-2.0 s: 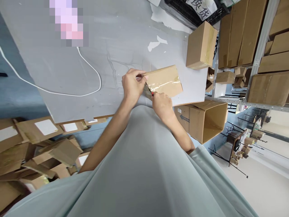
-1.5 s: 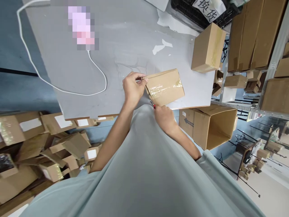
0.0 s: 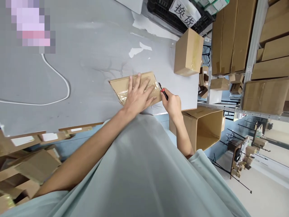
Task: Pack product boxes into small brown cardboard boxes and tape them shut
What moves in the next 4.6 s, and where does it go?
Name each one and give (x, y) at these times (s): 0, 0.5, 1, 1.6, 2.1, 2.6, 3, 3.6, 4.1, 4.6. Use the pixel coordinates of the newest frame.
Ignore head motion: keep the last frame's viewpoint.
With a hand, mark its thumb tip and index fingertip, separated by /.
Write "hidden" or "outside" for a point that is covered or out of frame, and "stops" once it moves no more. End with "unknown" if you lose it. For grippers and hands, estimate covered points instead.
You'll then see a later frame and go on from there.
small taped cardboard box: (135, 90) (134, 88) (136, 88) (129, 92) (117, 100) (137, 95) (135, 93) (135, 93) (135, 94) (125, 93)
red and black utility knife: (163, 92) (161, 89) (160, 89) (166, 98) (154, 100) (164, 100) (127, 95) (124, 93) (160, 93) (177, 93)
left hand: (157, 97)/(158, 88) (157, 96)/(158, 88) (158, 95)/(158, 89) (145, 100)/(145, 90) (117, 111)/(107, 98) (117, 98)/(114, 92) (116, 98)/(115, 90) (116, 98)/(116, 90) (116, 97)/(112, 90) (103, 95)/(94, 88)
right hand: (163, 93)/(161, 90) (159, 90)/(159, 89) (162, 93)/(160, 95) (164, 99)/(161, 99) (147, 94)/(151, 99) (160, 97)/(162, 103) (126, 98)/(127, 96) (122, 94)/(121, 94) (148, 95)/(147, 95) (175, 95)/(175, 95)

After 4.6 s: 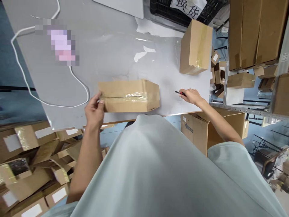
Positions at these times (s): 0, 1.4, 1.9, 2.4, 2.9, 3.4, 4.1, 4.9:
small taped cardboard box: (129, 96) (142, 98) (142, 97) (143, 98) (142, 100) (135, 97) stops
red and black utility knife: (182, 93) (147, 106) (134, 107) (132, 105) (133, 117) (168, 102) (162, 97) hidden
left hand: (106, 99)/(103, 92) (125, 93)/(124, 86) (125, 94)/(126, 87) (127, 95)/(129, 87) (123, 93)/(127, 86) (155, 102)/(159, 94) (158, 103)/(159, 92) (159, 110)/(160, 94)
right hand: (178, 96)/(179, 96) (138, 108)/(140, 105) (122, 111)/(127, 110) (126, 114)/(128, 113) (127, 127)/(129, 127) (164, 104)/(162, 103) (161, 98)/(160, 96) unknown

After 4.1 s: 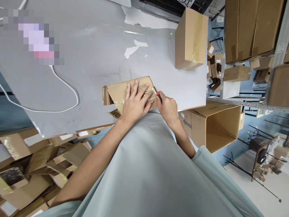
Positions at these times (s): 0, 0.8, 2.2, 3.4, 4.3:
small taped cardboard box: (130, 96) (119, 99) (116, 105) (121, 105) (109, 99)
red and black utility knife: (158, 95) hidden (170, 98) stops
left hand: (155, 103)/(156, 91) (157, 109)/(156, 93) (104, 109)/(109, 109) (124, 114)/(130, 116) (127, 101)/(120, 86)

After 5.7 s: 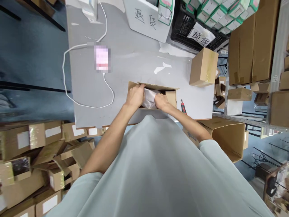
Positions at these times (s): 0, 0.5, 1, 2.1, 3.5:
small taped cardboard box: (153, 96) (164, 108) stops
pink illustrated booklet: hidden (194, 88) (201, 87) (208, 106) (176, 84)
translucent plastic wrapping: (149, 99) (157, 99) (161, 109) stops
left hand: (141, 92)/(145, 86) (156, 96)/(158, 93) (179, 92)/(170, 90) (159, 89)/(158, 85) (152, 88)/(148, 84)
right hand: (157, 101)/(155, 99) (193, 95)/(193, 92) (189, 96)/(187, 92) (192, 98)/(183, 90) (178, 86)/(169, 80)

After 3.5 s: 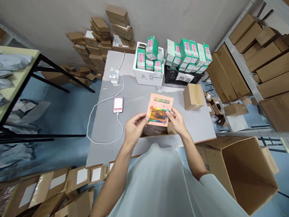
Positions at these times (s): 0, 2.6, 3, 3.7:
small taped cardboard box: (158, 130) (114, 190) outside outside
pink illustrated booklet: (159, 110) (154, 64) stops
right hand: (166, 111)/(162, 109) (131, 159)/(132, 162) (75, 214)/(88, 204) (135, 163)/(137, 162)

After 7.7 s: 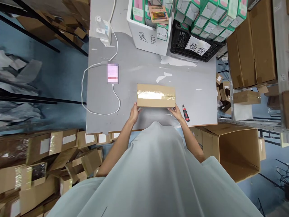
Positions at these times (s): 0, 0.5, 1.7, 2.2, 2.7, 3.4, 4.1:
taped cardboard box with white label: (156, 96) (157, 102) (160, 105) (156, 102) (160, 100) (151, 104) (164, 101)
right hand: (167, 107)/(170, 100) (171, 103)/(173, 101) (180, 100)/(178, 100) (169, 104)/(169, 100) (177, 102)/(174, 100) (169, 105)/(167, 102) (175, 102)/(177, 96)

